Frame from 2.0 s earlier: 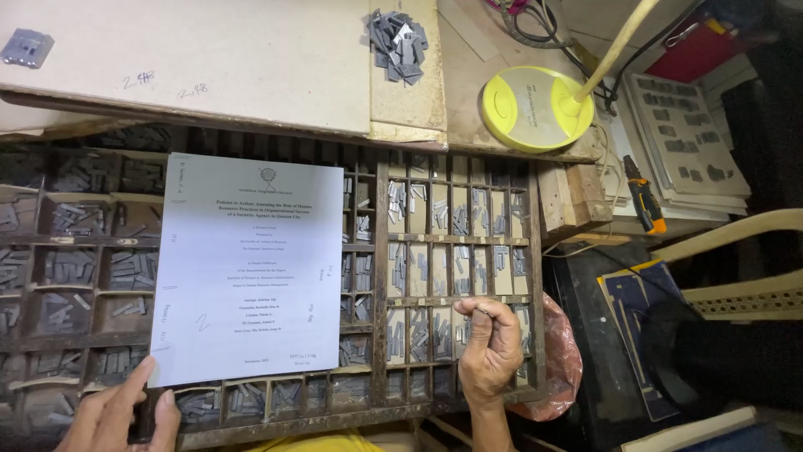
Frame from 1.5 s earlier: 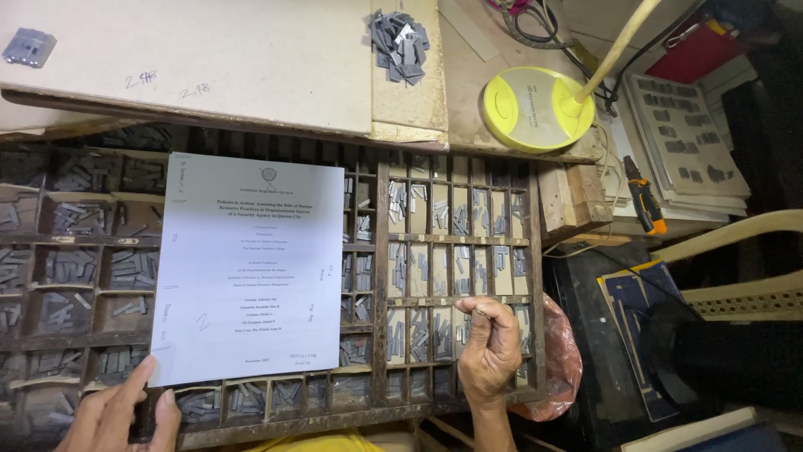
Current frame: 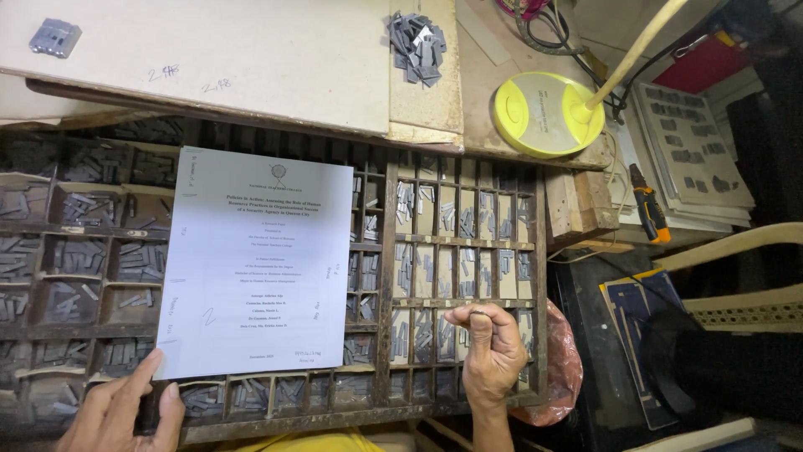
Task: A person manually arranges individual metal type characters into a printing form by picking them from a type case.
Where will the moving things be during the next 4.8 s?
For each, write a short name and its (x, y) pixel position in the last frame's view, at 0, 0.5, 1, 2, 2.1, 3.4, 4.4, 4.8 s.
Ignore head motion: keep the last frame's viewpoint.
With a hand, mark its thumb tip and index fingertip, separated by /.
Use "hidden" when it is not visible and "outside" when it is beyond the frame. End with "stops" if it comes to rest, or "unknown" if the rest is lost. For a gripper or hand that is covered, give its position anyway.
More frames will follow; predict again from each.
small bunch of metal type pieces: (478, 313) (465, 339) (417, 370) (407, 372) (407, 370) (394, 380) (385, 366) (387, 367)
left hand: (170, 389)/(154, 349) (374, 381)/(371, 336) (403, 388)/(408, 363) (396, 386)/(397, 368) (396, 384)/(397, 365) (388, 389)/(396, 375) (381, 364)/(397, 369) (381, 365)/(404, 367)
right hand: (478, 318)/(470, 309) (466, 344)/(458, 337) (422, 370)/(410, 369) (411, 373)/(403, 363) (411, 373)/(404, 361) (403, 389)/(399, 380) (383, 384)/(381, 357) (384, 384)/(384, 358)

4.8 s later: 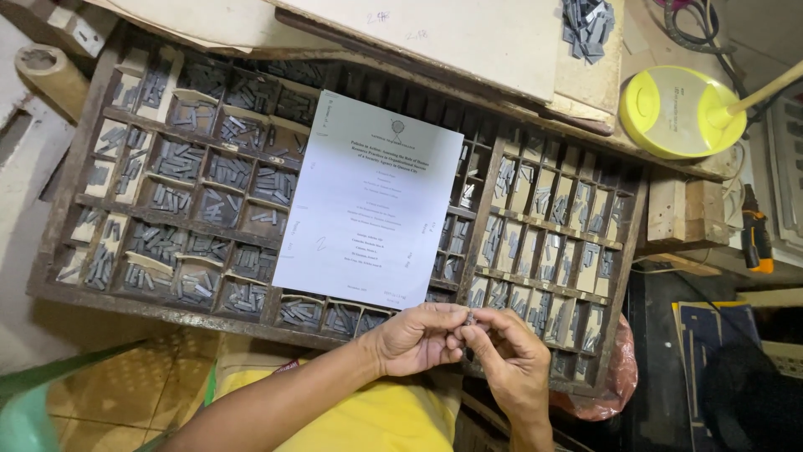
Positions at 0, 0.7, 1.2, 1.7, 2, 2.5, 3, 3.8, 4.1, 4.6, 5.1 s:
small bunch of metal type pieces: (470, 319) (468, 320) (465, 321) (465, 323) (464, 323) (461, 328) (503, 289) (500, 291) (499, 311) (473, 304) (470, 293)
left hand: (463, 316)/(484, 323) (462, 319)/(480, 327) (459, 319)/(479, 325) (460, 321)/(472, 332) (459, 321)/(470, 332) (456, 322)/(464, 338) (488, 315)/(492, 325) (490, 320)/(493, 324) (468, 287)/(482, 301) (461, 282)/(466, 293) (462, 283)/(466, 293)
right hand: (467, 332)/(471, 310) (465, 334)/(469, 312) (461, 335)/(466, 311) (460, 338)/(464, 312) (458, 338)/(465, 315) (463, 341)/(466, 324) (505, 295)/(503, 288) (501, 300)/(506, 286) (511, 305)/(514, 288) (479, 312)/(479, 302) (473, 308)/(476, 294)

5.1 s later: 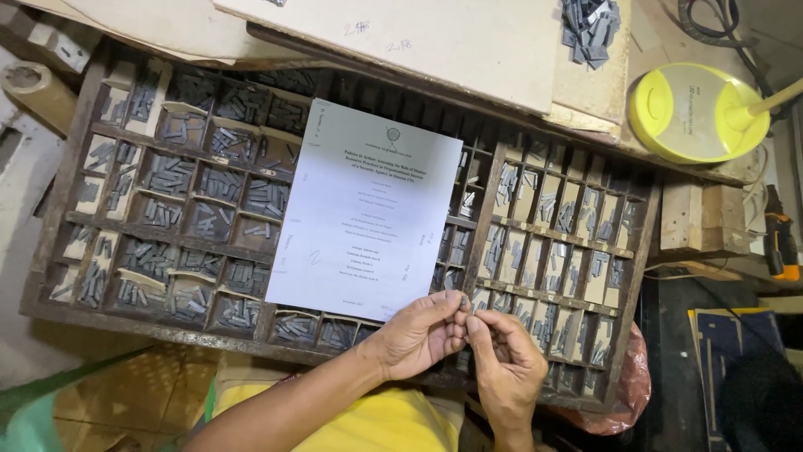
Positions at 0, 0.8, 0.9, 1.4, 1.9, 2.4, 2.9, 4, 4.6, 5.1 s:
small bunch of metal type pieces: (469, 309) (467, 306) (468, 307) (474, 331) (477, 330) (476, 324) (477, 323) (485, 328) (478, 326) (476, 326)
left hand: (461, 298)/(465, 308) (459, 301)/(464, 307) (460, 302)/(467, 306) (467, 336)/(472, 334) (473, 330)/(481, 325) (470, 327)/(480, 324) (469, 323)/(479, 315) (477, 329)/(487, 317) stops
right hand: (472, 325)/(475, 310) (468, 321)/(475, 305) (469, 321)/(477, 303) (479, 339)/(476, 334) (485, 339)/(482, 331) (486, 336)/(484, 318) (492, 329)/(486, 316) (493, 332)/(484, 326) stops

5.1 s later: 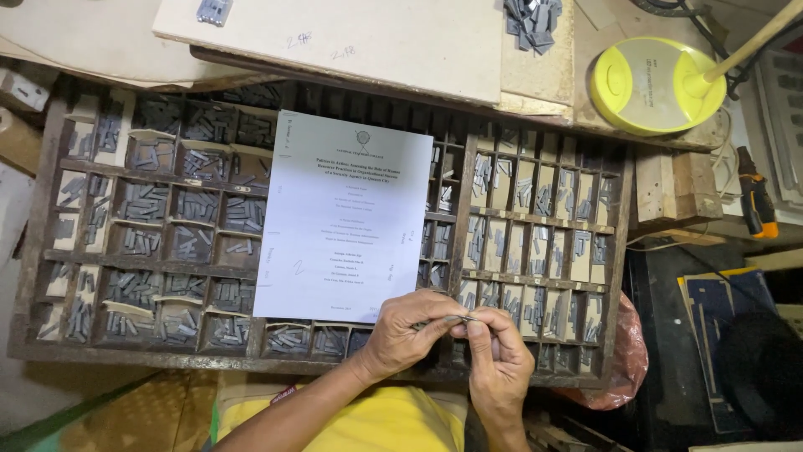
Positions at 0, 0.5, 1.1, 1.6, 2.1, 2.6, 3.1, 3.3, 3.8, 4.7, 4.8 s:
small bunch of metal type pieces: (462, 318) (459, 320) (460, 319) (466, 318) (462, 323) (465, 328) (475, 313) (472, 314) (470, 301) (429, 325) (427, 324)
left hand: (459, 320)/(465, 309) (457, 321)/(464, 313) (455, 321)/(461, 309) (458, 324)/(465, 314) (460, 328)/(466, 325) (462, 339)/(446, 344) (463, 334)/(483, 294) (465, 330)/(477, 297) (461, 302)/(471, 286) (429, 326)/(440, 317) (426, 328)/(438, 318)
right hand: (476, 325)/(467, 318) (468, 328)/(465, 318) (468, 328)/(466, 318) (468, 328)/(467, 309) (469, 326)/(461, 324) (470, 334)/(463, 330) (474, 319)/(469, 307) (474, 322)/(468, 307) (494, 313)/(485, 296) (465, 355)/(460, 355) (462, 360)/(464, 359)

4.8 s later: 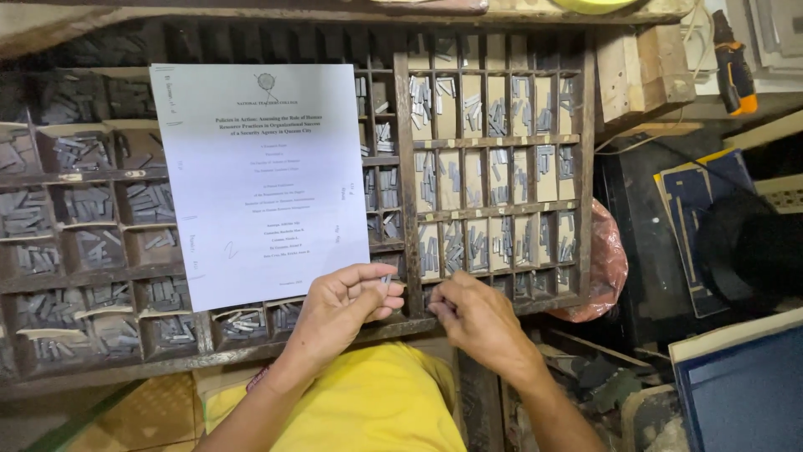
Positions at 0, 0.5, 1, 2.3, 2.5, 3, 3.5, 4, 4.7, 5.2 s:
small bunch of metal type pieces: (385, 281) (387, 292) (383, 288) (396, 293) (398, 291) (406, 275) (398, 274) (382, 278) (396, 286) (381, 285)
left hand: (384, 287)/(398, 272) (392, 291)/(398, 278) (389, 287)/(397, 277) (379, 284)/(407, 276) (383, 283)/(410, 274) (395, 265)/(423, 256) (384, 266)/(414, 253) (366, 268)/(402, 254) (381, 283)/(412, 262) (390, 293)/(406, 266)
right hand: (434, 308)/(436, 306) (442, 311)/(438, 298) (435, 300)/(429, 308) (495, 209)/(489, 190) (467, 194)/(467, 175) (443, 244)/(440, 252) (470, 164)/(474, 170) (478, 204)/(473, 212) (494, 207)/(482, 198) (478, 228)/(476, 227)

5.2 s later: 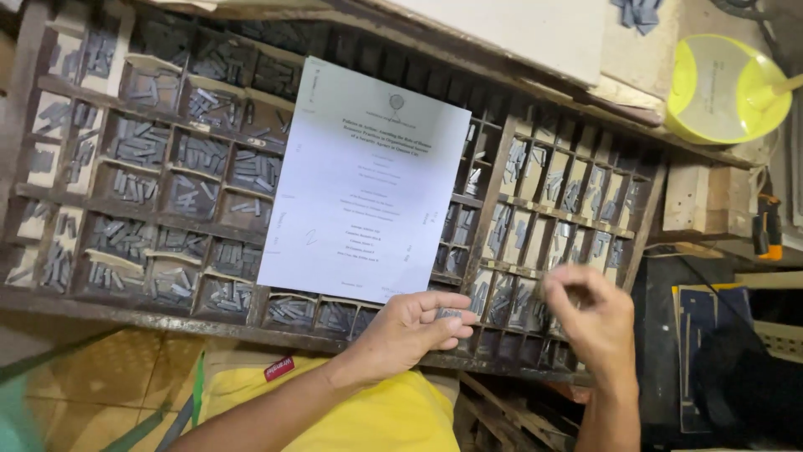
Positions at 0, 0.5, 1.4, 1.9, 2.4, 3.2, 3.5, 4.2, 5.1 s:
small bunch of metal type pieces: (448, 314) (470, 326) (463, 327) (460, 326) (458, 322) (460, 323) (463, 323) (466, 325) (526, 314)
left hand: (460, 324)/(472, 303) (479, 335)/(486, 315) (475, 335)/(484, 324) (478, 334)/(485, 319) (477, 334)/(486, 315) (475, 337)/(486, 315) (477, 336)/(488, 315) (478, 336)/(488, 313) (551, 233)/(561, 241)
right hand: (548, 288)/(545, 287) (503, 332)/(508, 321) (482, 347)/(499, 321) (508, 335)/(516, 321) (496, 333)/(496, 318) (482, 334)/(486, 325) (482, 334)/(485, 323) (487, 334)/(485, 327) (530, 324)/(530, 317)

